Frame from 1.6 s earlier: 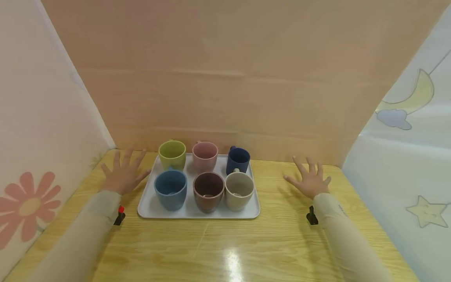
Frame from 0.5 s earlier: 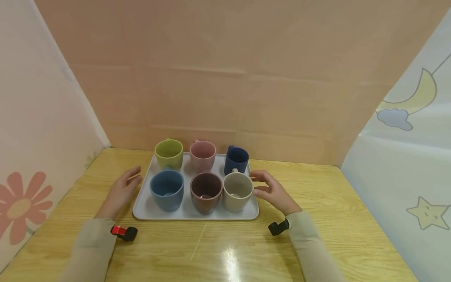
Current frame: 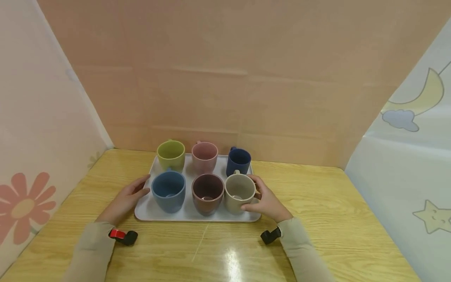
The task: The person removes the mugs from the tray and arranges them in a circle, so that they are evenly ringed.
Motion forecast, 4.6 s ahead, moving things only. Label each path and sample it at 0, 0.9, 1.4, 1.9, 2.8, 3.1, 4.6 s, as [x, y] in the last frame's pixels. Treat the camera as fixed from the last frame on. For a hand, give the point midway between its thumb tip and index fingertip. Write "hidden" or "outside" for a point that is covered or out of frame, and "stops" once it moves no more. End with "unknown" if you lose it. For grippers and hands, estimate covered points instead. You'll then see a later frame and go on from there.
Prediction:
beige mug: [240, 193] [242, 195] [262, 184] [285, 171] [301, 165] stops
right hand: [245, 193] [246, 194] [268, 183] [292, 167] [310, 161] [311, 163] [252, 162]

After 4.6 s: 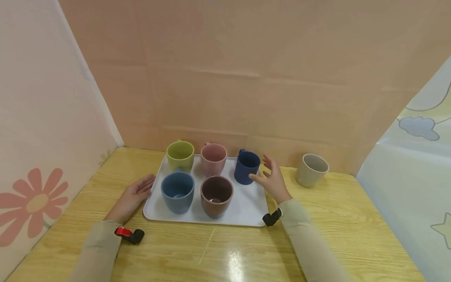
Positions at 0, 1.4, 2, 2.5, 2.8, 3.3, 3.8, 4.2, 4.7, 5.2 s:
navy blue mug: [247, 168] [248, 168] [258, 170] [274, 171] [281, 172] [286, 176] stops
right hand: [261, 165] [253, 164] [265, 166] [282, 166] [290, 167] [293, 171] [295, 173] [297, 176] [298, 180] [307, 161]

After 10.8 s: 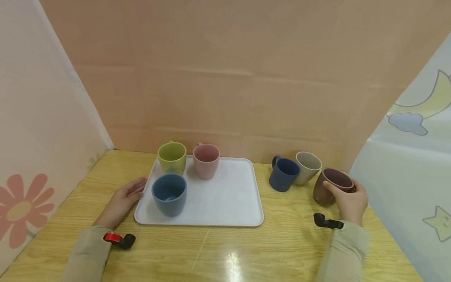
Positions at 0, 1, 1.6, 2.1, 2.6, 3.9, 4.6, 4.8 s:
light blue mug: [169, 194] [169, 194] [169, 194] [169, 194] [169, 194] [171, 196] [202, 197] [215, 195]
right hand: [341, 181] [346, 179] [332, 154] [267, 157] [214, 181] [173, 193] [204, 196] [218, 193]

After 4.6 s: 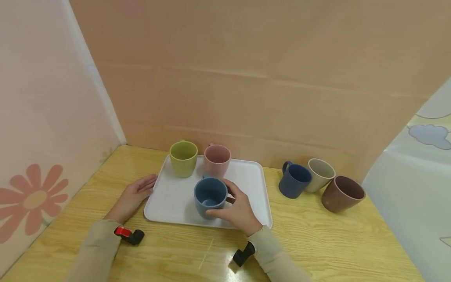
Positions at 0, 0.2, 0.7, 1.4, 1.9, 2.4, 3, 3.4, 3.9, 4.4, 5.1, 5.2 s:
light blue mug: [211, 197] [224, 196] [256, 196] [291, 197] [292, 200] [291, 201] [292, 200] [293, 198] stops
right hand: [214, 197] [228, 195] [265, 194] [302, 193] [303, 196] [303, 197] [305, 198] [309, 200] [313, 200] [319, 190] [258, 180] [251, 176]

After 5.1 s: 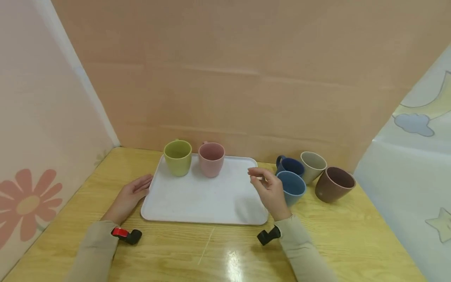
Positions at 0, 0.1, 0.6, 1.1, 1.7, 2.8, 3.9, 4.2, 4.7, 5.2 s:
pink mug: [211, 160] [211, 160] [211, 160] [212, 160] [211, 161] [212, 166] [226, 179] [241, 177] [290, 186] [330, 196]
right hand: [253, 175] [246, 171] [225, 159] [218, 156] [218, 158] [217, 163] [233, 172] [252, 171] [302, 183] [345, 192]

